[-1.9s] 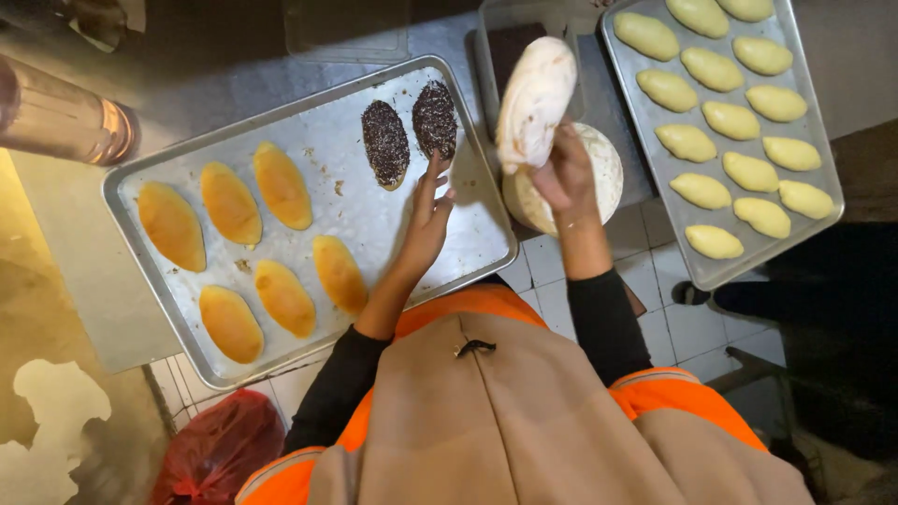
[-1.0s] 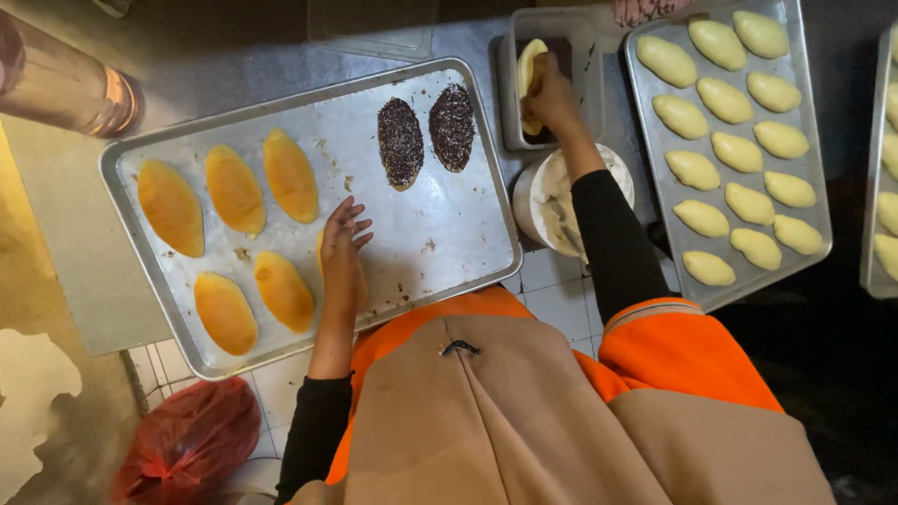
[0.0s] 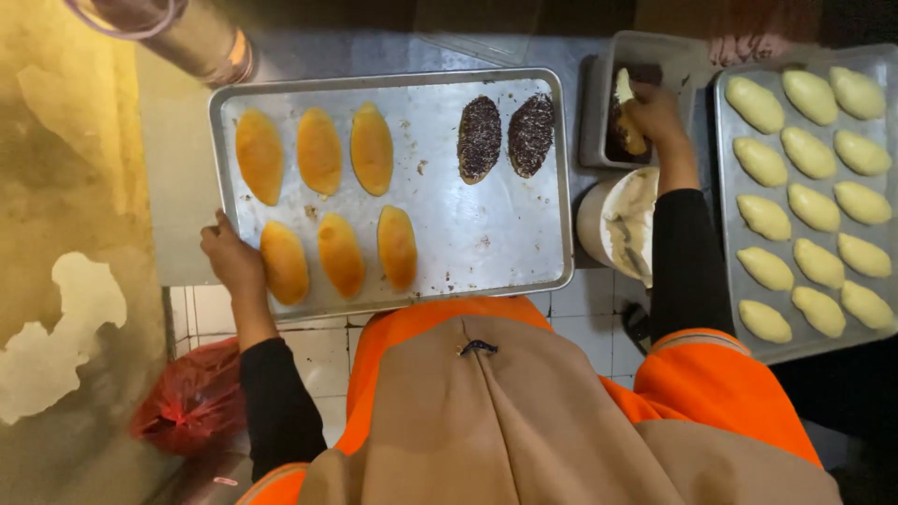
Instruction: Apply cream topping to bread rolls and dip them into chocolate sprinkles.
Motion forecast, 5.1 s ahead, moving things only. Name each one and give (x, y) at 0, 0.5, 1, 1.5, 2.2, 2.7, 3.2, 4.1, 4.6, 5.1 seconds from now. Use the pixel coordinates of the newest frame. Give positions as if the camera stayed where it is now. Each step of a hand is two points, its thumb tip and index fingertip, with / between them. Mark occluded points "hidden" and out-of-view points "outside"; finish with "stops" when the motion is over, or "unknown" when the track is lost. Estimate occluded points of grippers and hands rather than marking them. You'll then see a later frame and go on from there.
oval bread roll with cream topping: (627, 109) (665, 98) (707, 94) (632, 108) (679, 111) (560, 173) (522, 225) (535, 267) stops
oval golden bread roll: (397, 248) (397, 248) (397, 248) (397, 248) (397, 248) (397, 248) (397, 248) (417, 252) (621, 214) (642, 205)
icing spatula with wooden handle: (631, 255) (631, 255) (631, 255) (631, 255) (631, 255) (631, 255) (631, 255) (668, 325) (688, 284) (644, 306)
left hand: (231, 229)/(216, 209) (236, 231)/(218, 197) (230, 214)/(219, 180) (221, 222)/(213, 183) (217, 211)/(208, 180) (224, 208)/(204, 179) (417, 219)/(383, 210) (432, 249)/(412, 221) (609, 200)/(634, 197) (630, 192)/(655, 189)
right hand: (633, 106)/(630, 85) (685, 104)/(673, 84) (715, 106)/(718, 86) (641, 119)/(643, 93) (687, 122)/(673, 105) (575, 185)/(567, 154) (529, 230)/(527, 216) (681, 338)/(668, 347) (691, 359)/(662, 323) (651, 373)/(669, 347)

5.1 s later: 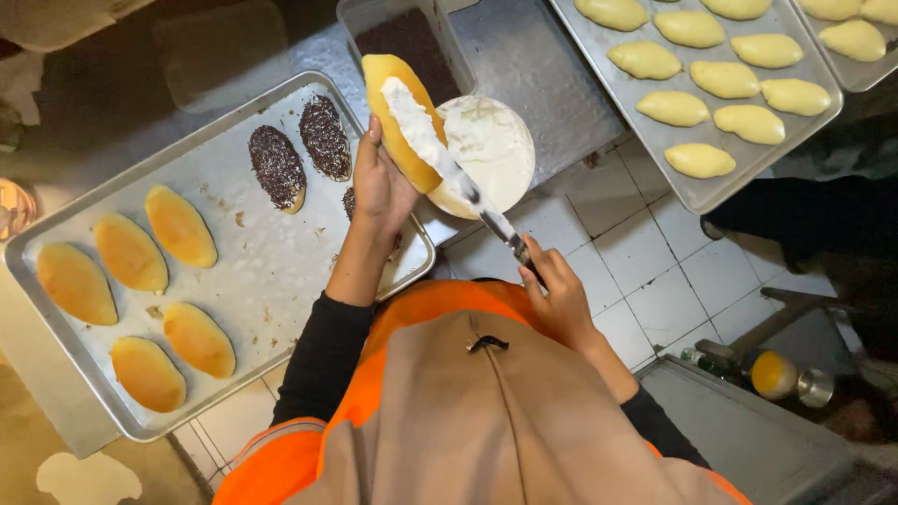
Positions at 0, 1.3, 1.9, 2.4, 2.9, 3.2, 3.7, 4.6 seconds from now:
oval golden bread roll: (406, 122) (386, 145) (376, 148) (369, 141) (338, 143) (318, 142) (306, 136) (274, 131)
icing spatula with wooden handle: (484, 210) (483, 213) (481, 215) (479, 204) (424, 185) (413, 175) (403, 195) (382, 203)
left hand: (373, 118)/(406, 101) (350, 139)/(393, 119) (347, 142)/(385, 118) (337, 134)/(379, 114) (302, 155)/(317, 123) (275, 150)/(298, 115) (258, 138)/(295, 118) (230, 139)/(262, 110)
right hand: (523, 268)/(523, 235) (545, 233)/(532, 210) (538, 242)/(528, 217) (532, 236)/(520, 211) (504, 212)/(491, 183) (480, 208)/(468, 178) (468, 227)/(457, 193) (450, 227)/(440, 197)

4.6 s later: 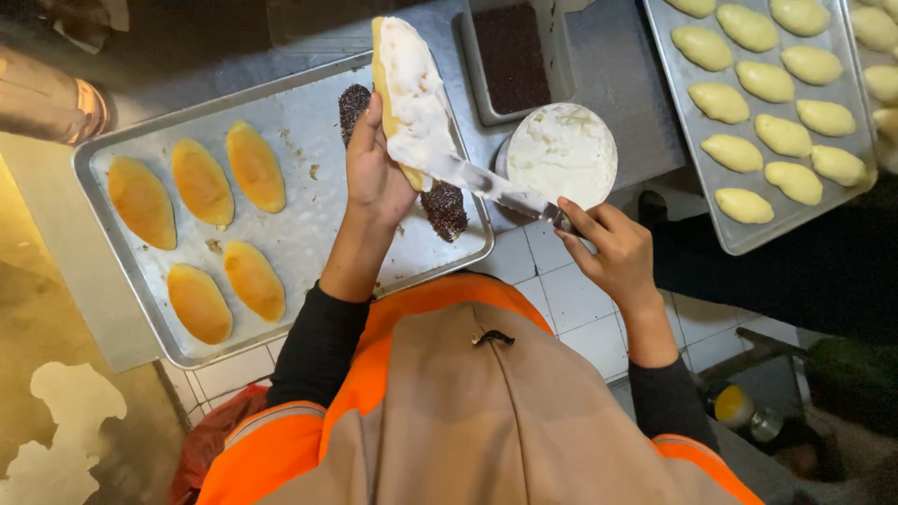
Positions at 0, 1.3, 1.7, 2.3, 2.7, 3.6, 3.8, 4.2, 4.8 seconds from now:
oval golden bread roll: (411, 102) (415, 109) (421, 102) (429, 107) (427, 107) (429, 121) (433, 124) (406, 119) (490, 161)
icing spatula with wooden handle: (505, 194) (491, 215) (513, 197) (510, 203) (508, 197) (506, 219) (521, 218) (550, 216) (557, 180)
left hand: (374, 102)/(409, 80) (387, 102)/(416, 73) (394, 101)/(427, 65) (401, 106)/(433, 69) (396, 103)/(431, 76) (402, 111)/(432, 95) (406, 112)/(434, 101) (379, 116)/(404, 101) (464, 158)/(474, 154)
right hand: (560, 228)/(561, 198) (537, 251)/(541, 224) (533, 239)/(535, 207) (533, 249)/(534, 217) (537, 230)/(547, 205) (538, 259)/(538, 232) (543, 259)/(545, 232) (587, 273)/(587, 248) (550, 187)/(535, 166)

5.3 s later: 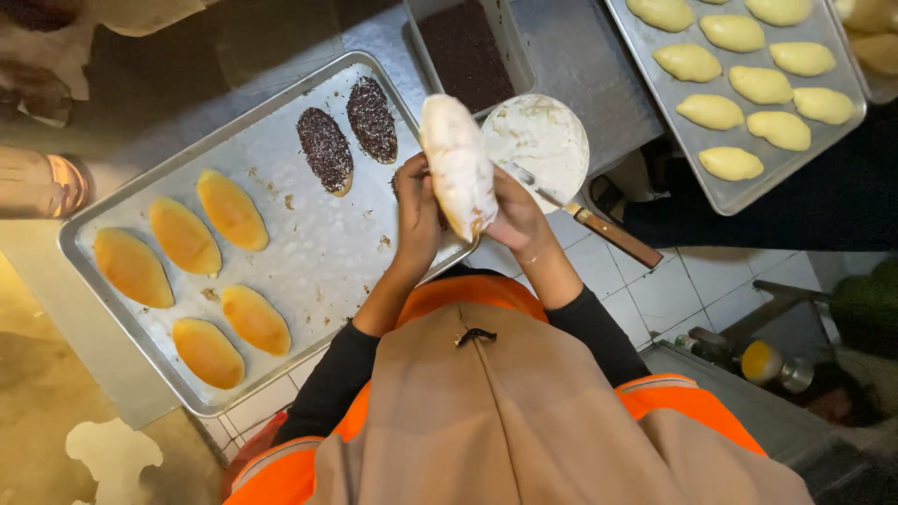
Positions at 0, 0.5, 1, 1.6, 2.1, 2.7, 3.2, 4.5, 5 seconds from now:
oval golden bread roll: (459, 166) (467, 23) (462, 37) (457, 42) (463, 35) (453, 30) outside (407, 229) (407, 229)
oval golden bread roll: (255, 320) (255, 320) (255, 320) (255, 320) (255, 320) (255, 320) (242, 279) (314, 247) (461, 260)
icing spatula with wooden handle: (575, 210) (575, 210) (575, 210) (575, 210) (575, 210) (575, 210) (575, 210) (575, 210) (620, 174)
left hand: (425, 182)/(432, 163) (359, 217)/(351, 199) (290, 252)/(287, 237) (292, 251)/(294, 240) (296, 251)/(297, 239) (291, 250)/(292, 238) (265, 282)/(231, 277) (314, 246)/(298, 233) (467, 292)/(457, 252)
right hand: (483, 177)/(461, 155) (489, 38)/(483, 23) (475, 40)/outside (469, 52)/(448, 38) (480, 33)/(470, 17) (471, 40)/(460, 2) outside (549, 203)/(555, 172) (621, 195)/(631, 171)

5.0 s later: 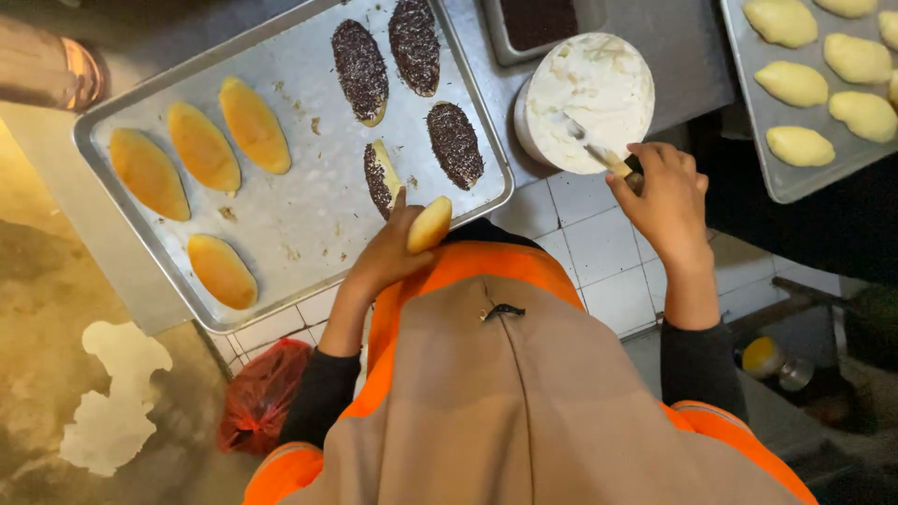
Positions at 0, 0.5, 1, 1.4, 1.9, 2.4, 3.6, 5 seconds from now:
oval golden bread roll: (382, 178) (382, 178) (382, 178) (329, 186) (365, 207) stops
oval golden bread roll: (429, 224) (454, 213) (436, 210) (216, 313) (188, 246) (305, 171) (440, 122) (434, 117)
icing spatula with wooden handle: (606, 157) (615, 158) (586, 153) (585, 185) (585, 185) (562, 189) (482, 173) (514, 198)
left hand: (432, 258)/(428, 215) (460, 241)/(445, 206) (451, 239)/(424, 199) (253, 306)/(203, 299) (247, 239)/(205, 216) (283, 154)/(325, 137) (408, 91)/(447, 75) (387, 88)/(442, 84)
right hand: (611, 179)/(628, 153) (627, 183)/(647, 153) (590, 170)/(595, 151) (350, 183)/(356, 172) (404, 191)/(409, 183) (592, 234)/(594, 198) (493, 260)/(499, 250) (568, 255)/(571, 235)

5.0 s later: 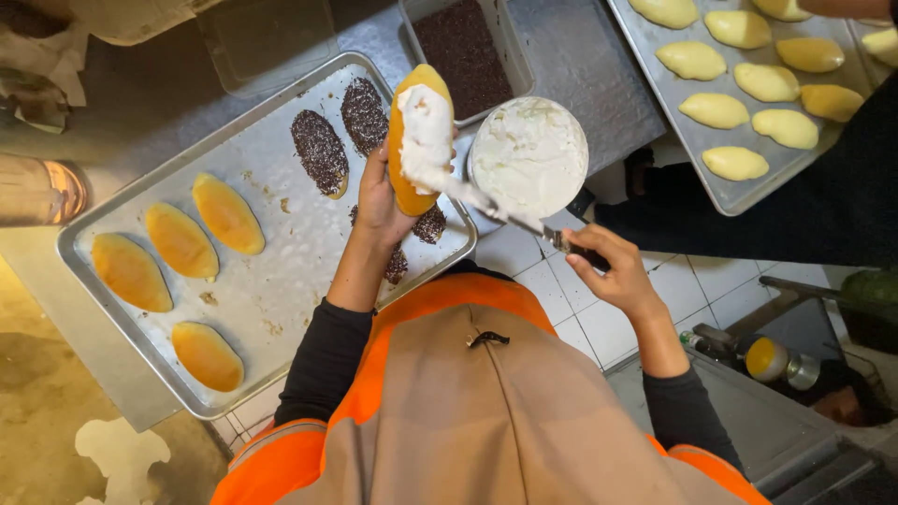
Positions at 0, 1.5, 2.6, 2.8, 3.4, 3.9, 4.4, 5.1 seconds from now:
oval golden bread roll: (421, 139) (404, 124) (349, 119) (337, 117) (272, 137) (239, 149) (223, 156) (232, 157)
icing spatula with wooden handle: (508, 215) (524, 176) (468, 198) (458, 190) (406, 226) (375, 211) (358, 231) (352, 192)
left hand: (383, 134)/(428, 124) (368, 128)/(398, 97) (308, 128)/(344, 102) (302, 128)/(336, 96) (243, 148)/(274, 114) (223, 159)/(235, 111) (207, 173)/(219, 124) (200, 188)/(212, 138)
right hand: (566, 257)/(565, 238) (589, 212)/(588, 191) (531, 226)/(528, 210) (521, 223)/(514, 204) (474, 264)/(464, 248) (418, 265)/(417, 243) (408, 279)/(405, 259) (407, 238)/(397, 222)

